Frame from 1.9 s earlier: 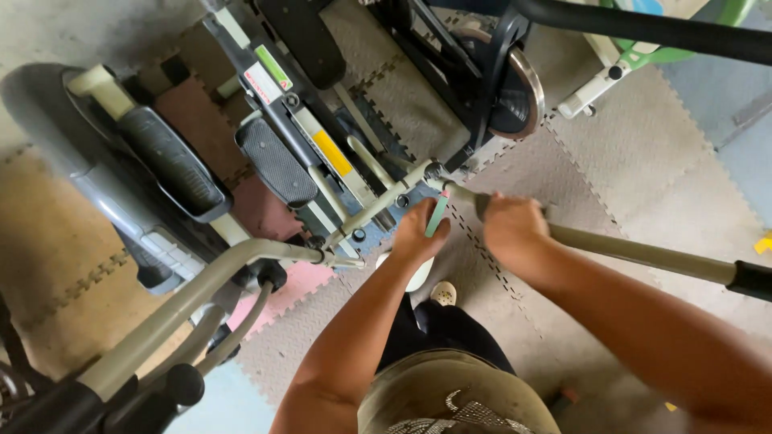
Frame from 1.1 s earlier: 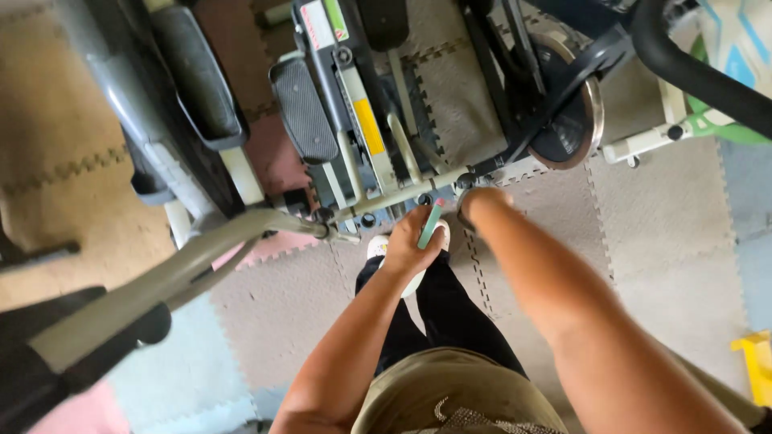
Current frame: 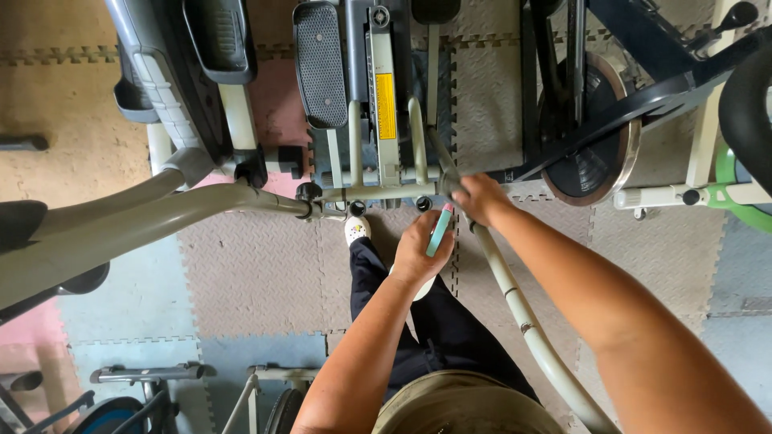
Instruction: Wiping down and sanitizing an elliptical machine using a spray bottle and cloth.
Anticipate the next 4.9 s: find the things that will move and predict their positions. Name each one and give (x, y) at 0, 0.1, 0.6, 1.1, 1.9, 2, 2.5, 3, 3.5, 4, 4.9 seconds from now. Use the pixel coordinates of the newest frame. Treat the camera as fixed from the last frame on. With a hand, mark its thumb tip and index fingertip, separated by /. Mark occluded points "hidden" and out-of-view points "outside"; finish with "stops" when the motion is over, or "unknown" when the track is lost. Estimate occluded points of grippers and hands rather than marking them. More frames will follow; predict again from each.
white spray bottle with teal trigger: (431, 256) (431, 256) (430, 257) (422, 257) (403, 257) (403, 258) (387, 248) (397, 241) (389, 249) (383, 250) (362, 267)
grey cleaning cloth: (454, 187) (461, 196) (479, 176) (452, 186) (465, 170) (440, 179) (439, 165) (443, 166) (426, 122) (425, 112) (430, 178)
left hand: (450, 233)/(443, 215) (451, 234)/(443, 216) (449, 235)/(442, 217) (439, 235)/(433, 218) (419, 231)/(415, 219) (420, 232)/(414, 221) (408, 222)/(402, 212) (420, 221)/(413, 208) (415, 218)/(404, 213) (407, 222)/(401, 214) (383, 237)/(379, 228)
right hand: (458, 189)/(465, 187) (464, 205)/(460, 196) (476, 162)/(476, 170) (456, 185)/(463, 191) (476, 178)/(483, 184) (464, 172)/(470, 178) (421, 190)/(432, 168) (425, 194)/(433, 174) (426, 150)/(419, 131) (423, 137)/(419, 120) (416, 199)/(423, 187)

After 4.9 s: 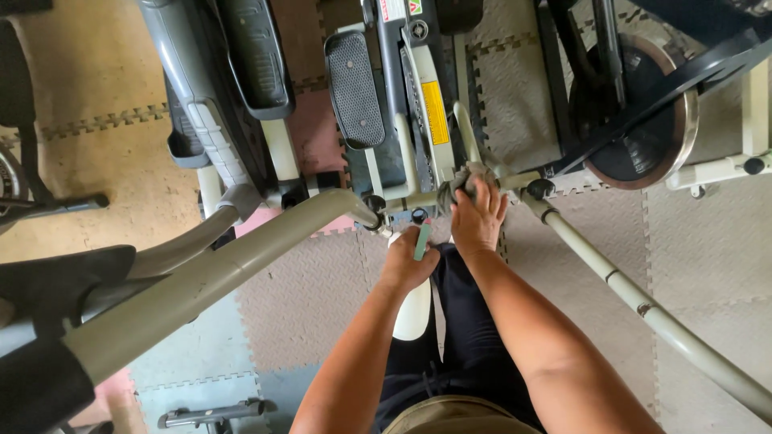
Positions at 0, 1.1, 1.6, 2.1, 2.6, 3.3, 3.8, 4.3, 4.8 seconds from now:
white spray bottle with teal trigger: (415, 283) (409, 284) (409, 288) (402, 290) (398, 291) (410, 272) (408, 250) (403, 244) (406, 265)
grey cleaning cloth: (464, 183) (410, 197) (459, 188) (420, 194) (417, 193) (406, 166) (387, 122) (381, 117) (401, 165)
left hand: (431, 250)/(424, 242) (423, 250)/(414, 242) (421, 255)/(415, 244) (411, 257)/(406, 242) (406, 258)/(400, 251) (417, 240)/(411, 230) (411, 221)/(399, 188) (405, 217)/(385, 188) (412, 232)/(403, 204)
right hand: (454, 206)/(459, 193) (411, 224)/(406, 205) (444, 210)/(443, 202) (431, 227)/(410, 205) (406, 225)/(395, 207) (407, 197)/(403, 173) (393, 153)/(382, 131) (381, 137)/(382, 125) (402, 200)/(396, 180)

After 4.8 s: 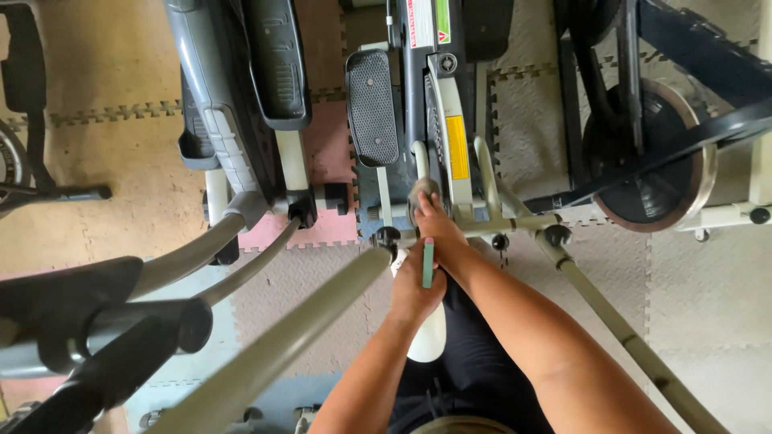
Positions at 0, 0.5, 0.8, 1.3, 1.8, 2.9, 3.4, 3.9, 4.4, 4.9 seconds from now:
white spray bottle with teal trigger: (427, 301) (448, 291) (457, 285) (447, 263) (447, 270) (435, 296) (429, 299) (429, 298) (444, 324) (479, 337)
grey cleaning cloth: (423, 194) (476, 195) (472, 177) (442, 125) (444, 133) (476, 211) (487, 214) (488, 210) (488, 226) (502, 232)
left hand: (435, 268)/(428, 238) (459, 258)/(452, 228) (467, 252)/(461, 229) (457, 235)/(447, 211) (457, 243)/(449, 223) (452, 266)/(446, 245) (441, 268)/(439, 251) (443, 269)/(440, 253) (455, 296)/(444, 274) (490, 307)/(479, 294)
right hand: (422, 230)/(417, 209) (471, 226)/(467, 203) (457, 206)/(460, 179) (439, 145)/(440, 119) (444, 156)/(438, 133) (468, 240)/(453, 222) (470, 229)/(464, 221) (480, 235)/(470, 221) (493, 252)/(483, 237) (514, 229)/(507, 223)

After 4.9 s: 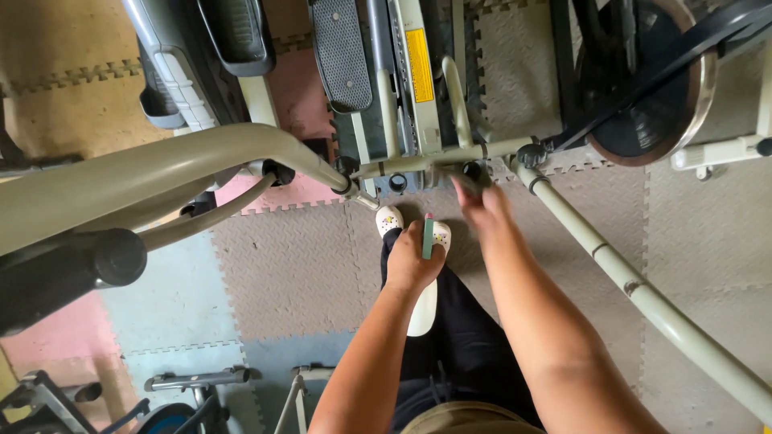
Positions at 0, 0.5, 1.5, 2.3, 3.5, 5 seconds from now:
white spray bottle with teal trigger: (425, 276) (427, 274) (373, 264) (355, 266) (322, 261) (289, 238)
grey cleaning cloth: (466, 176) (458, 176) (392, 172) (405, 140) (391, 167) (290, 77)
left hand: (436, 244)/(427, 232) (435, 243)/(430, 227) (380, 235)/(373, 216) (366, 239)/(361, 224) (333, 231)/(329, 205) (303, 190)/(291, 185)
right hand: (478, 173)/(471, 166) (473, 167)/(465, 158) (405, 146)/(401, 144) (376, 175)/(373, 149) (402, 172)/(406, 142) (300, 61)/(319, 21)

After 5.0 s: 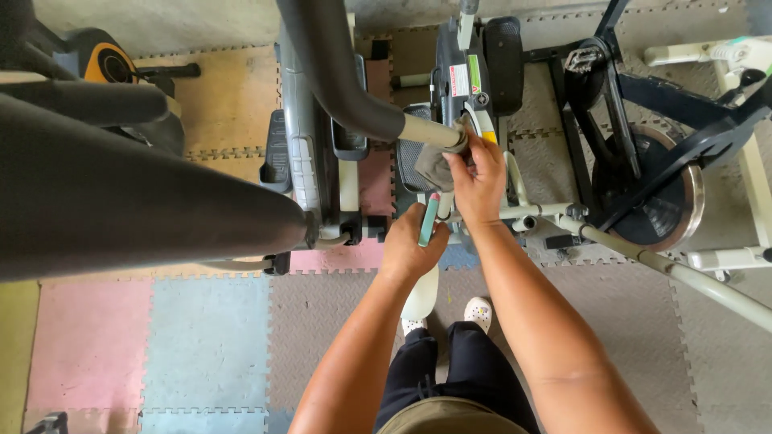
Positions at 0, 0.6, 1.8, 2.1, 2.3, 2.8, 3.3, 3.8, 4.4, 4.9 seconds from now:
white spray bottle with teal trigger: (423, 256) (419, 246) (456, 253) (468, 258) (475, 261) (466, 236) (457, 224) (461, 244) (468, 261) (466, 257)
grey cleaning cloth: (439, 162) (433, 141) (426, 123) (428, 142) (424, 140) (452, 129) (418, 103) (451, 136) (414, 140) (443, 142)
left hand: (440, 225)/(428, 223) (440, 215)/(428, 210) (466, 209)/(449, 209) (471, 211)/(452, 213) (480, 218)/(463, 219) (468, 186)/(449, 186) (459, 170)/(437, 181) (457, 197)/(443, 202) (471, 216)/(454, 214) (469, 216)/(454, 219)
right hand: (448, 154)/(463, 136) (441, 133)/(451, 127) (422, 72)/(411, 106) (428, 158)/(423, 128) (435, 124)/(414, 125) (462, 100)/(428, 124) (423, 116)/(408, 104) (448, 143)/(451, 114) (416, 79)/(396, 110) (429, 144)/(435, 131)

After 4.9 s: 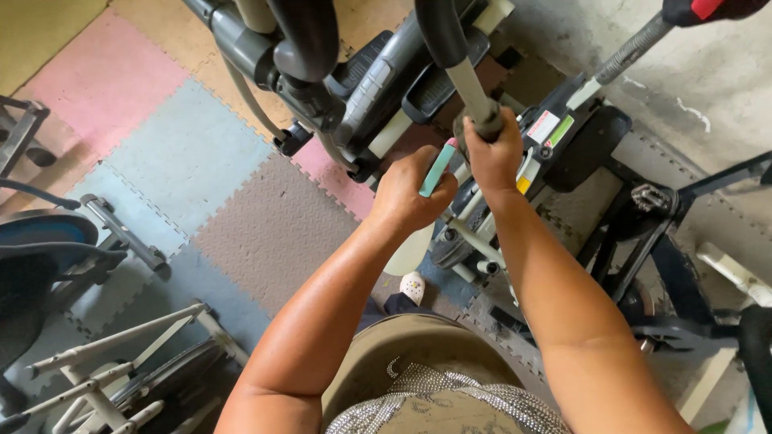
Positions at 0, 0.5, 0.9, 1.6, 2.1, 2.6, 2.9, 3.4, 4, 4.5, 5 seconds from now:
white spray bottle with teal trigger: (421, 207) (367, 219) (348, 234) (334, 242) (338, 244) (340, 248) (334, 250) (329, 258) (348, 237) (350, 241) (350, 244)
grey cleaning cloth: (479, 124) (430, 169) (419, 199) (425, 212) (410, 226) (401, 225) (409, 253) (405, 223) (414, 211) (395, 219) (405, 214)
left hand: (447, 178)/(436, 174) (393, 194)/(390, 187) (375, 217)/(373, 212) (361, 229)/(362, 225) (366, 232)/(365, 228) (368, 237)/(369, 233) (363, 242)/(359, 238) (352, 245)/(351, 243) (368, 228)/(368, 225) (365, 236)/(368, 231) (366, 239)/(370, 232)
right hand: (467, 116)/(481, 111) (428, 162)/(439, 155) (413, 198)/(429, 193) (436, 215)/(434, 205) (425, 223)/(424, 212) (421, 224)/(420, 214) (432, 249)/(427, 243) (396, 227)/(425, 228) (400, 213)/(422, 219) (405, 220)/(434, 232) (409, 218)/(415, 223)

